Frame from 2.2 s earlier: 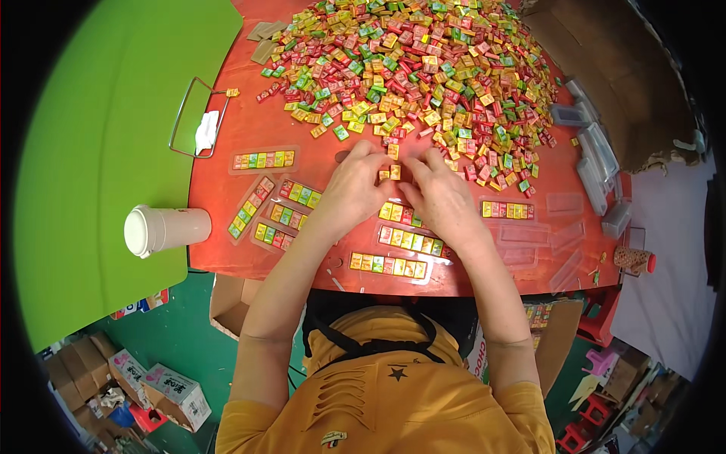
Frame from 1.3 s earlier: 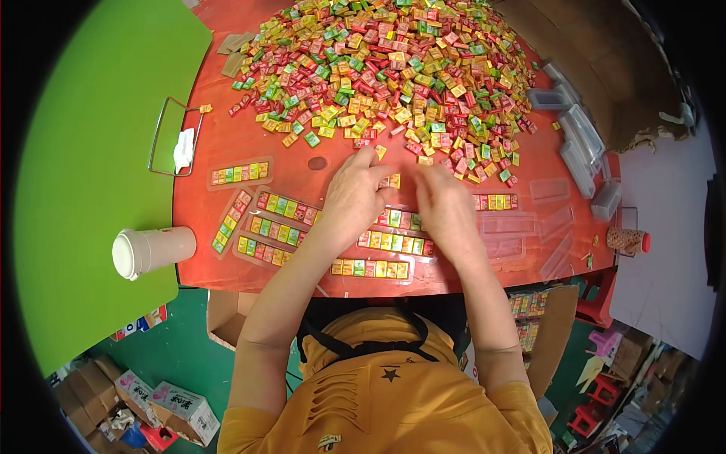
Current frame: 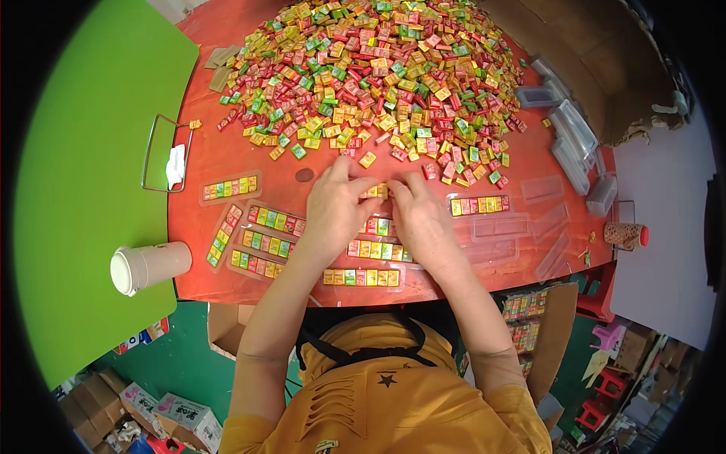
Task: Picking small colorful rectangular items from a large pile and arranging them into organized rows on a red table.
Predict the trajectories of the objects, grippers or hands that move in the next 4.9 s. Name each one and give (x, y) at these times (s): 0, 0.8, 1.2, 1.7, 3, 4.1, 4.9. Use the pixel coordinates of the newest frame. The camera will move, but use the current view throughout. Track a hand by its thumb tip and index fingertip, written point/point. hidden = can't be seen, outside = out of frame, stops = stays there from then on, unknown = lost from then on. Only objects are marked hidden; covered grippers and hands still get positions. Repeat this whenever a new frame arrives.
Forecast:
row of yellow and red wrapped candies: (377, 191) (378, 189) (378, 188) (379, 187) (372, 187) (375, 188) (497, 225)
left hand: (374, 203)/(374, 182) (371, 199)/(368, 181) (371, 198)/(369, 180) (372, 200)/(369, 178) (355, 198)/(358, 173) (359, 202)/(358, 177) (483, 235)/(488, 218)
right hand: (395, 200)/(392, 183) (414, 197)/(403, 176) (423, 188)/(415, 168) (396, 197)/(392, 169) (424, 134)/(433, 129) (400, 194)/(394, 176) (509, 233)/(507, 213)

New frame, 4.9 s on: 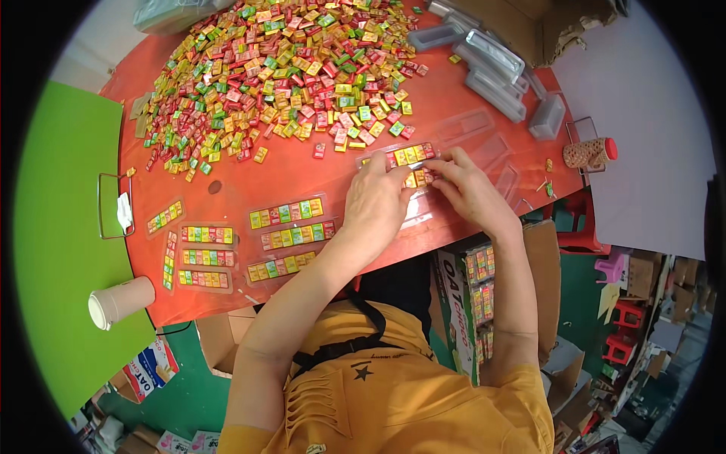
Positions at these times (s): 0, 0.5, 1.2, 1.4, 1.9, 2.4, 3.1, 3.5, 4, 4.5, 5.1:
left hand: (405, 194)/(406, 174) (399, 215)/(393, 187) (390, 220)/(391, 196) (388, 216)/(389, 195) (391, 203)/(394, 189) (391, 202)/(394, 188) (305, 161)/(306, 147) (307, 177)/(307, 157) (302, 179)/(298, 167) (316, 180)/(314, 154) (316, 180)/(312, 159)
right hand: (436, 183)/(429, 163) (446, 179)/(445, 167) (449, 182)/(445, 170) (439, 198)/(425, 176) (425, 208)/(403, 185) (423, 203)/(408, 182) (338, 149)/(345, 143) (323, 155)/(325, 148) (332, 157)/(328, 140) (342, 154)/(339, 137) (343, 157)/(344, 148)

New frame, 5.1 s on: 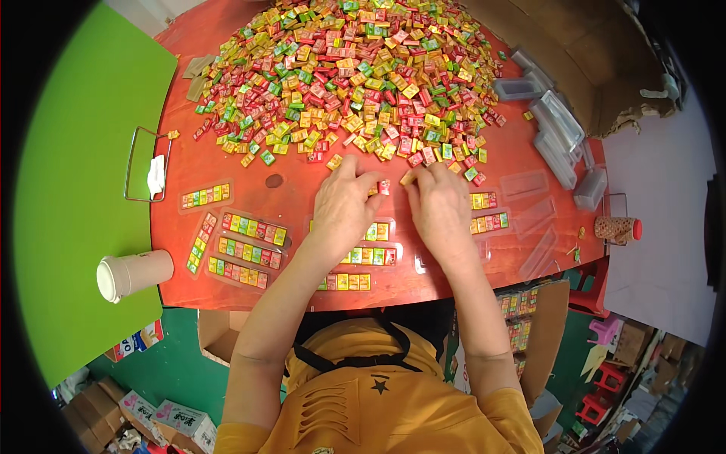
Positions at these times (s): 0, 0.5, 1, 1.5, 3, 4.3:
row of multicolored wrapped candies: (379, 188) (381, 189) (371, 191) (376, 189) (365, 190) (364, 189)
left hand: (380, 200)/(380, 179) (379, 201)/(377, 181) (368, 202)/(369, 182) (369, 203)/(370, 181) (356, 202)/(354, 181) (355, 202)/(354, 181)
right hand: (412, 185)/(415, 177) (413, 167)/(419, 157) (390, 200)/(386, 186) (413, 178)/(414, 165) (392, 169)/(396, 156) (389, 173)/(389, 163)

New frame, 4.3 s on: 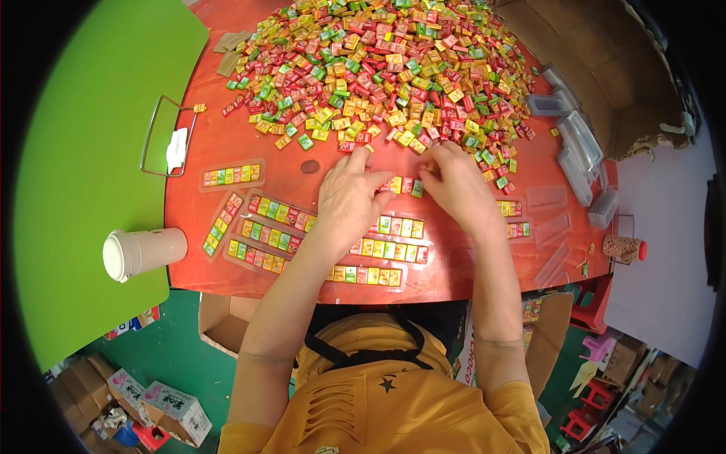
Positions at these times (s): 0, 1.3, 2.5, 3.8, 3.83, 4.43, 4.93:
row of multicolored wrapped candies: (399, 185) (469, 238) (475, 257) stops
clear plastic tray: (551, 264) (551, 264) (551, 264) (542, 232) (523, 229) (387, 182) (401, 194)
left hand: (387, 197)/(388, 176) (448, 246)/(451, 224) (412, 211)/(409, 187) (417, 244)/(420, 230) (397, 221)/(398, 208) (344, 165)/(340, 140) (336, 162)/(334, 143)
right hand: (424, 172)/(424, 162) (473, 247)/(472, 225) (517, 230)/(525, 218) (551, 277)/(556, 268) (535, 268)/(538, 258) (438, 188)/(423, 172) (364, 156)/(367, 141)

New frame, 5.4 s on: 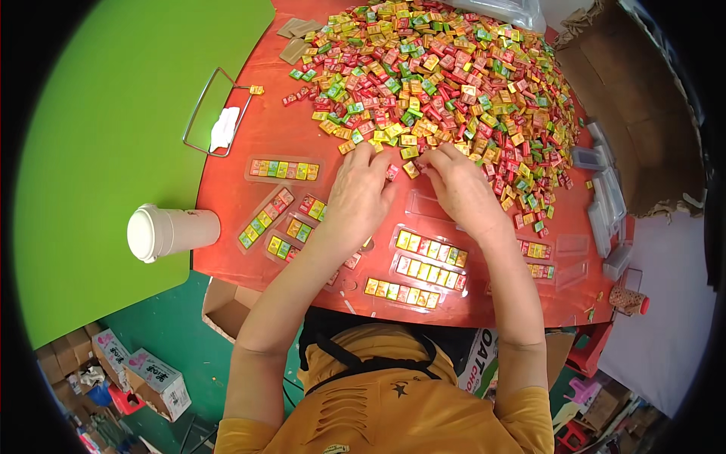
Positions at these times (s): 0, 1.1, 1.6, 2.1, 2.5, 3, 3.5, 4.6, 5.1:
bunch of red and yellow wrapped candies: (392, 173) (436, 207) (441, 210) (452, 219) stops
left hand: (389, 181)/(388, 158) (423, 213)/(425, 195) (417, 211)/(418, 202) (450, 183)/(457, 172) (458, 214)/(462, 204) (457, 216)/(456, 214) (467, 189)/(471, 188) (412, 183)/(410, 172) (416, 184)/(414, 165)
right hand: (427, 173)/(427, 163) (449, 214)/(447, 197) (451, 216)/(452, 205) (471, 199)/(471, 187) (475, 222)/(484, 209) (490, 222)/(493, 212) (493, 215)/(496, 208) (464, 206)/(469, 196) (453, 183)/(458, 171)

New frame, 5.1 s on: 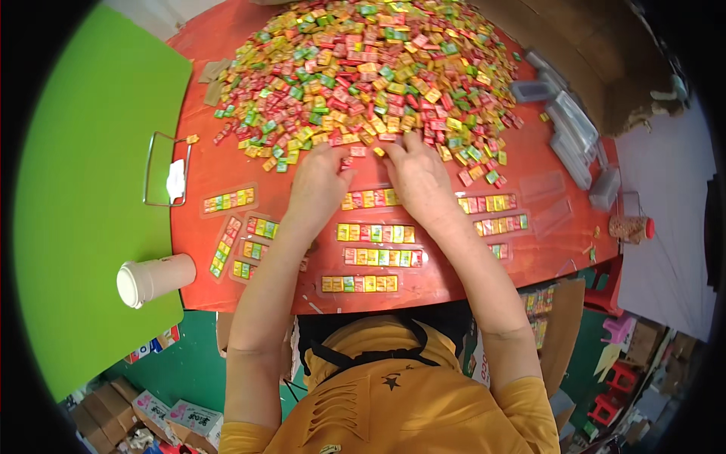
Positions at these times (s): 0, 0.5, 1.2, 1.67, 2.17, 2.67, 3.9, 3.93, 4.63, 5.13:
red wrapped candies: (346, 162) (343, 162) (362, 163) (359, 157) (362, 155) (364, 163) (363, 165) (362, 165) (354, 167) (526, 190)
yellow wrapped candy: hidden hidden (388, 173) (384, 171) (385, 170) (385, 158) (379, 159) (379, 159) (482, 173) (541, 186)
left hand: (353, 175)/(346, 157) (351, 167)/(348, 153) (367, 171)/(361, 157) (361, 166)/(356, 149) (364, 164)/(356, 145) (360, 173)/(365, 150) (365, 175)/(363, 152) (364, 175)/(362, 152) (365, 173)/(366, 155) (523, 199)/(523, 183)
right hand: (388, 162)/(389, 149) (382, 168)/(380, 161) (399, 172)/(392, 164) (387, 166)/(388, 155) (395, 165)/(394, 153) (396, 166)/(394, 149) (400, 168)/(390, 146) (399, 167)/(390, 146) (376, 173)/(374, 165) (541, 190)/(541, 175)

